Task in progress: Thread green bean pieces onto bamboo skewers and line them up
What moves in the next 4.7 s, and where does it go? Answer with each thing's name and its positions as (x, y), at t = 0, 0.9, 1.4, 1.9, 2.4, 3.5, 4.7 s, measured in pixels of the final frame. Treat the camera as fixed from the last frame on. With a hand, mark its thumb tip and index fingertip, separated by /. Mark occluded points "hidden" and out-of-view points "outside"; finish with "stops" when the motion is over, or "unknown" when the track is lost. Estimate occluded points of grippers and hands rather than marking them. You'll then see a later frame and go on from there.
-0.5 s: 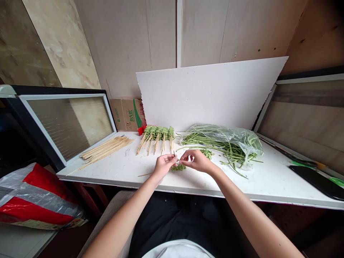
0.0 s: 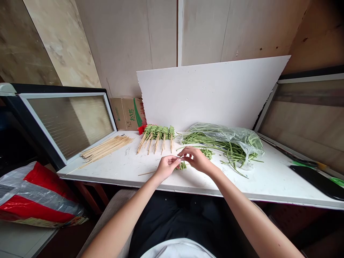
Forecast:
bamboo skewer threaded with green bean pieces: (171, 168) (171, 167) (172, 168) (172, 168) (173, 168) (172, 166) (174, 154)
short green bean piece: (180, 158) (193, 152) (210, 151) (208, 150) (181, 160) (193, 146) (191, 149)
left hand: (183, 159)/(181, 161) (186, 164)/(185, 168) (185, 163)/(184, 166) (184, 163)/(183, 165) (181, 158)/(180, 159) (160, 167)/(159, 167) (161, 158)/(161, 160)
right hand: (181, 157)/(178, 156) (186, 152)/(185, 153) (205, 149)/(207, 153) (204, 148)/(204, 150) (181, 162)/(180, 163) (191, 146)/(191, 148) (193, 148)/(191, 152)

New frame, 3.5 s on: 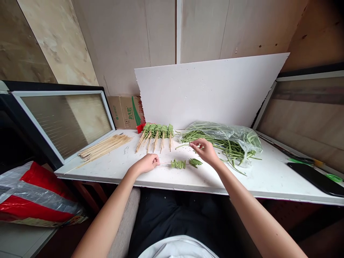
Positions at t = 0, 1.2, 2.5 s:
bamboo skewer threaded with green bean pieces: (171, 164) (173, 152) (173, 152)
left hand: (159, 165)/(158, 166) (160, 156)/(160, 159) (160, 156)/(160, 158)

